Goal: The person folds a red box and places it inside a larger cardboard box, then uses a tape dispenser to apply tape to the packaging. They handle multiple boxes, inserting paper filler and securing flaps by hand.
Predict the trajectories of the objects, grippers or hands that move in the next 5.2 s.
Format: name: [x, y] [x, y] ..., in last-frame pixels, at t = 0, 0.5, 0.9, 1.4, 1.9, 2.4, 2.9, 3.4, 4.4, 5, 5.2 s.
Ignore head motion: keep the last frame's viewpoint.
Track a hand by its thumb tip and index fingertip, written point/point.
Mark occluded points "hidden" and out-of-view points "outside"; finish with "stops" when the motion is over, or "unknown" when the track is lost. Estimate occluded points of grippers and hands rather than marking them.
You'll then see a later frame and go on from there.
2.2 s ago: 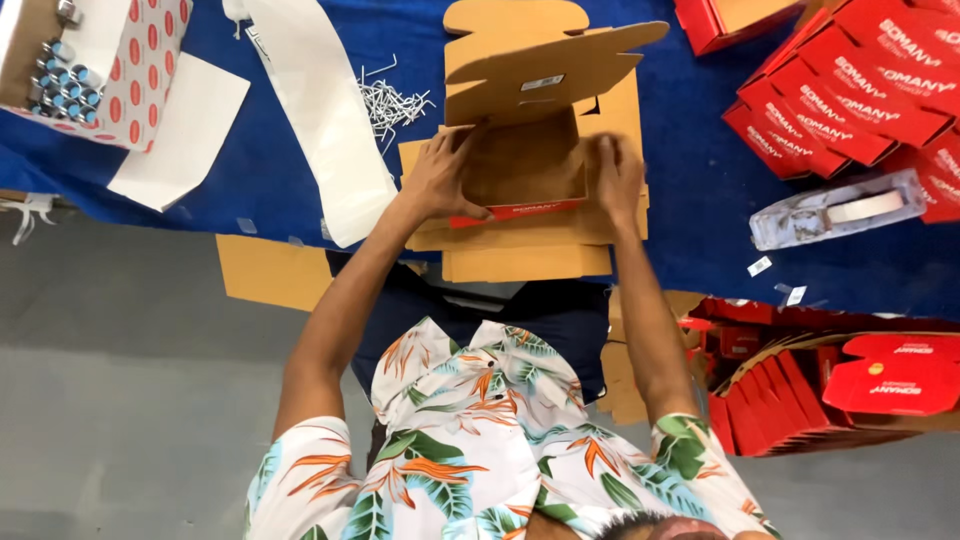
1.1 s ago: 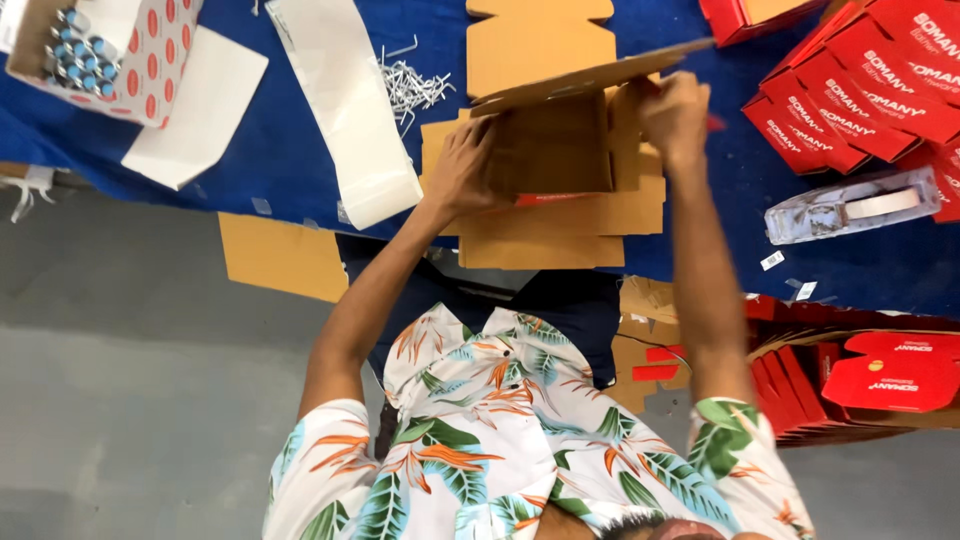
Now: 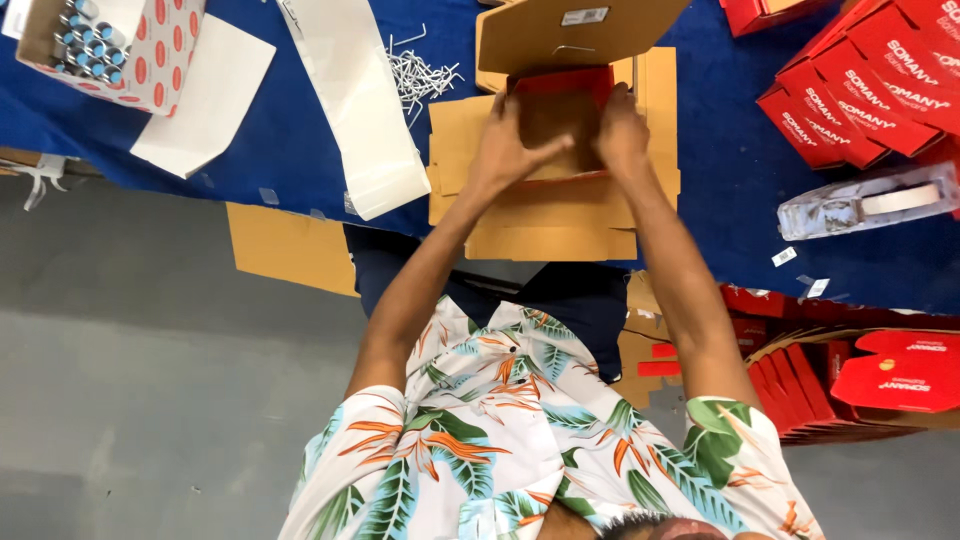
red cardboard box with brown interior: [561, 123] [549, 121] [555, 120] [557, 113] [561, 114] [553, 99] [581, 106] [868, 94] [761, 215] [765, 172] [765, 172]
red cardboard box with brown interior: [550, 225] [550, 225] [550, 225] [550, 225] [550, 225] [550, 225] [550, 225] [550, 225] [550, 225] [598, 211] [599, 196]
left hand: [564, 143]/[516, 87] [485, 115]/[493, 105] [493, 128]/[485, 106] [487, 76]/[497, 90] [532, 112]/[504, 100] [514, 93]/[503, 84] [523, 59]/[522, 47] [761, 35]/outside [554, 192]/[531, 139] [505, 162]/[463, 150] [498, 159]/[460, 156]
right hand: [606, 128]/[615, 96] [491, 193]/[501, 172] [507, 145]/[494, 100] [515, 120]/[514, 96] [583, 94]/[581, 75] [563, 86]/[580, 72] [607, 148]/[625, 121] [935, 147]/outside [760, 251]/[785, 241] [772, 216]/[791, 220] [670, 227]/[681, 222]

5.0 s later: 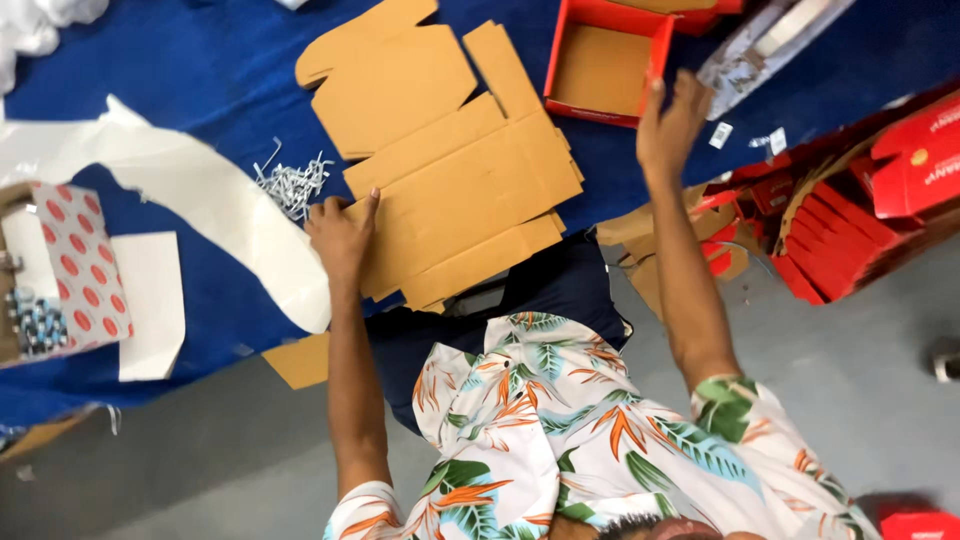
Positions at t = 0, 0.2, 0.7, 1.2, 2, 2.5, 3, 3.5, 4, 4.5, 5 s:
tape dispenser: [773, 45] [773, 45] [773, 45] [773, 45] [740, 65] [734, 71] [764, 54] stops
small silver hex key: hidden hidden hidden hidden hidden hidden hidden hidden [354, 109] [374, 104] [381, 108]
left hand: [378, 192]/[343, 202] [372, 193]/[344, 208] [367, 196]/[339, 208] [369, 196]/[339, 201] [353, 199]/[332, 214] [352, 197]/[330, 211] [296, 168]/[281, 157] [278, 148]/[276, 151] [358, 107]/[355, 109] [362, 115]/[359, 113] [363, 120]/[359, 123]
right hand: [656, 83]/[680, 75] [567, 153]/[580, 139] [533, 149]/[551, 124] [776, 108]/[810, 82] [708, 83]/[764, 77] [711, 80]/[763, 64] [555, 141]/[559, 124] [544, 170]/[543, 164] [682, 162]/[682, 157] [883, 53]/[894, 49] [788, 55]/[784, 65]

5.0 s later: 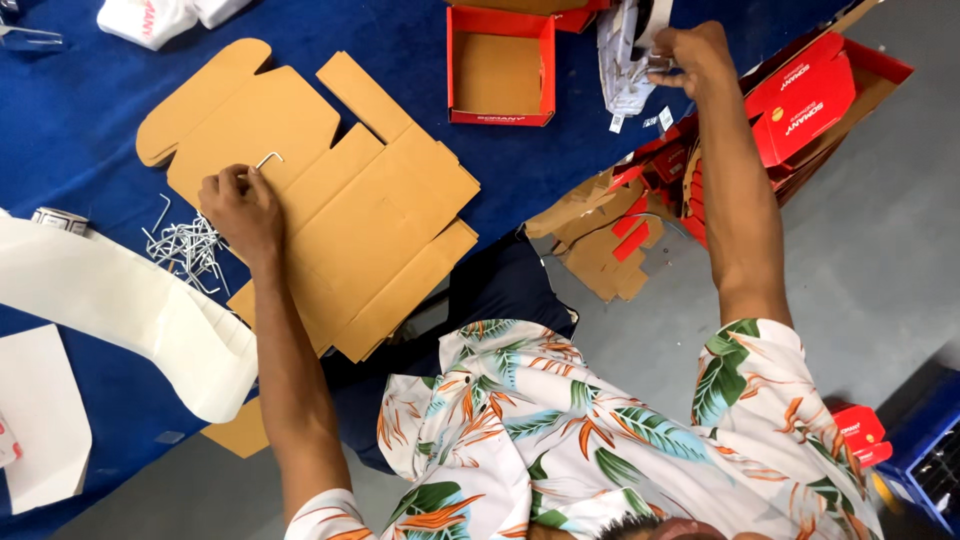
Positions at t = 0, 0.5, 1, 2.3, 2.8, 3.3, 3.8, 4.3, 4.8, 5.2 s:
tape dispenser: [636, 45] [647, 19] stops
small silver hex key: [267, 159] [270, 161] [267, 160] [244, 166] [244, 157] [236, 150] [262, 145] stops
piece of clear tape: hidden hidden [579, 126] [254, 177] [264, 156] [265, 149] [286, 142] stops
left hand: [254, 171]/[250, 175] [256, 176]/[251, 178] [264, 164]/[255, 156] [229, 133]/[222, 130] [243, 130]/[209, 135] [239, 125]/[200, 125] [206, 245]/[183, 243] [157, 255]/[136, 254] [87, 307]/[73, 324] [107, 347]/[132, 327]
right hand: [657, 35]/[657, 44] [671, 79]/[667, 78] [591, 99]/[578, 114] [238, 168]/[269, 169] [281, 174]/[282, 121] [294, 166]/[278, 107] [214, 228]/[204, 219] [213, 233]/[204, 227] [219, 337]/[203, 298] [91, 292]/[56, 255]

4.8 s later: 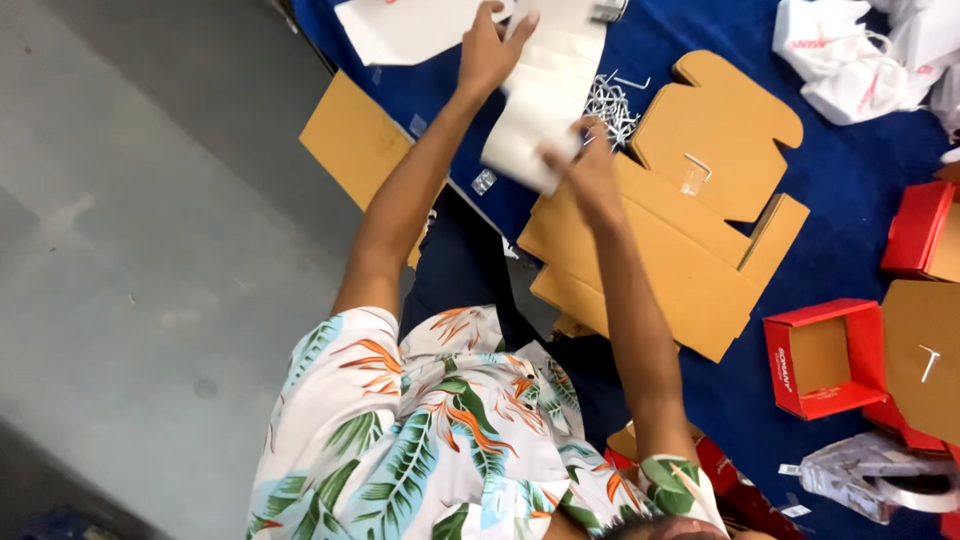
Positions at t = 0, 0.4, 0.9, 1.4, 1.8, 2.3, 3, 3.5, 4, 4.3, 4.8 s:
red cardboard box with brown interior: [653, 258] [653, 258] [653, 258] [653, 258] [653, 258] [654, 237] [647, 244] [666, 232] [653, 226] [656, 228] [653, 220]
long white label strip: [552, 75] [581, 65] [590, 27] [582, 62] stops
white barcode sticker: hidden hidden hidden [780, 115] [777, 107] [774, 103] [776, 176] stops
left hand: [538, 27]/[506, 9] [552, 69]/[554, 80] [535, 60]/[546, 83] [501, 86]/[490, 73] [635, 272]/[635, 262] [649, 203]/[645, 139] [629, 154]/[640, 150] [629, 256]/[678, 202] [591, 252]/[651, 164] [595, 254]/[653, 168] [599, 251]/[658, 166]
right hand: [542, 151]/[571, 130] [602, 52]/[643, 28] [546, 98]/[549, 77] [738, 122]/[748, 117] [735, 122]/[775, 83] [722, 115]/[757, 104] [588, 329]/[633, 256] [640, 268]/[639, 265] [679, 278]/[673, 267] [749, 228]/[750, 216] [741, 233]/[780, 228]

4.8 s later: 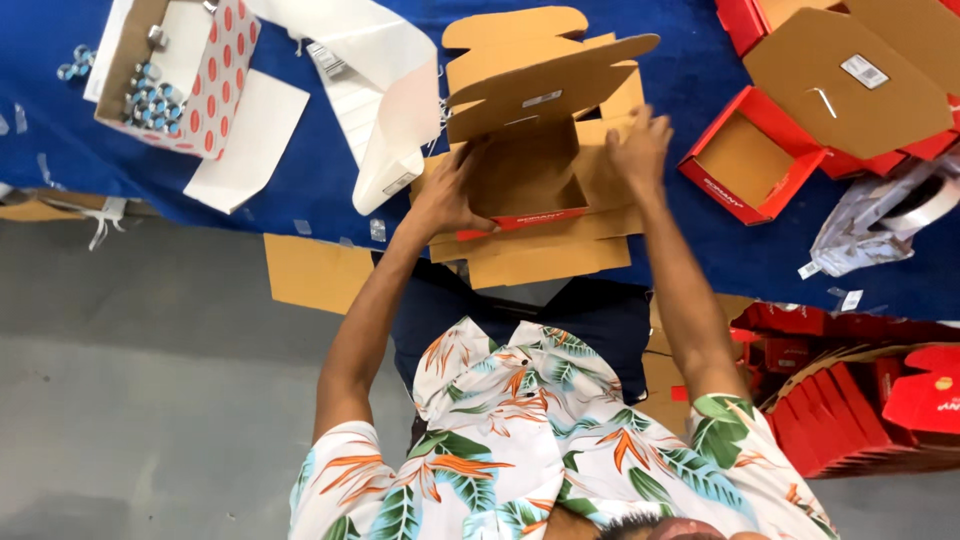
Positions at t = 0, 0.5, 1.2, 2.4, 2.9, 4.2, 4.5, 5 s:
red cardboard box with brown interior: [522, 174] [529, 170] [518, 178] [539, 178] [543, 176] [577, 162] [784, 181] [806, 189]
left hand: [496, 229]/[486, 135] [500, 228]/[481, 132] [517, 231]/[492, 135] [473, 166]/[485, 151] [451, 159]/[435, 136] [525, 122]/[524, 106] [698, 166]/[698, 144] [742, 199]/[755, 168]
right hand: [616, 125]/[643, 99] [588, 117]/[608, 106] [554, 162]/[574, 136] [481, 214]/[490, 209] [489, 204]/[483, 155] [615, 184]/[626, 171] [820, 214]/[823, 208] [836, 216]/[839, 222]

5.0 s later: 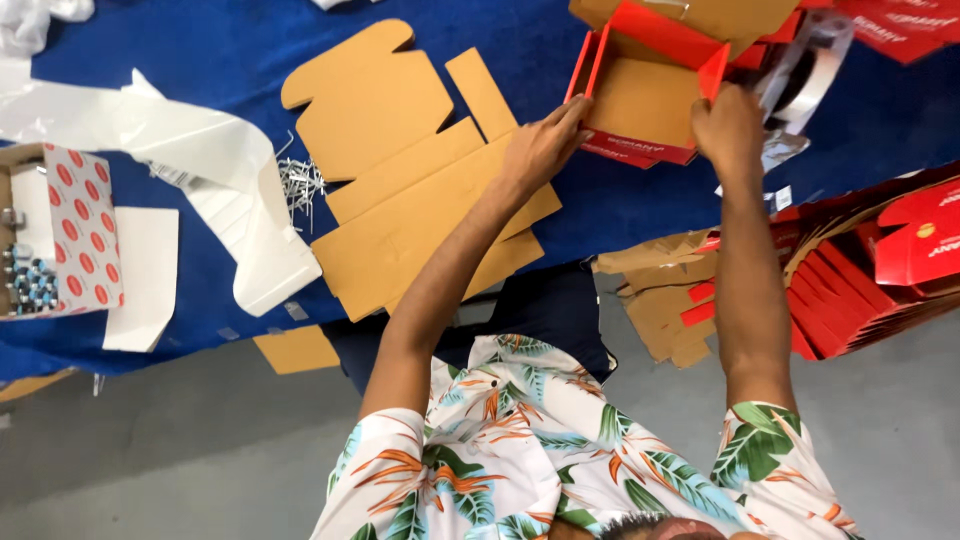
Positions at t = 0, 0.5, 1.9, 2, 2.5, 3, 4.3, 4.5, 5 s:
red cardboard box with brown interior: [650, 93] [655, 85] [586, 125] stops
long white label strip: [233, 187] [233, 187] [207, 257] [193, 259] [153, 283] [67, 340] stops
white barcode sticker: hidden hidden hidden hidden hidden [318, 113] [323, 132] stops
left hand: [589, 133]/[586, 97] [589, 127]/[586, 99] [266, 292]/[245, 292] [246, 279]/[246, 273] [223, 263]/[232, 256] [222, 325]/[198, 327] [237, 209]/[234, 203] [291, 198]/[287, 200] [348, 186]/[344, 184]
right hand: [703, 99]/[711, 101] [712, 91]/[714, 91] [289, 298]/[282, 288] [269, 305]/[252, 294] [240, 304]/[229, 301] [313, 105]/[285, 59] [394, 137]/[385, 122] [450, 156]/[445, 147] [841, 157]/[852, 159]

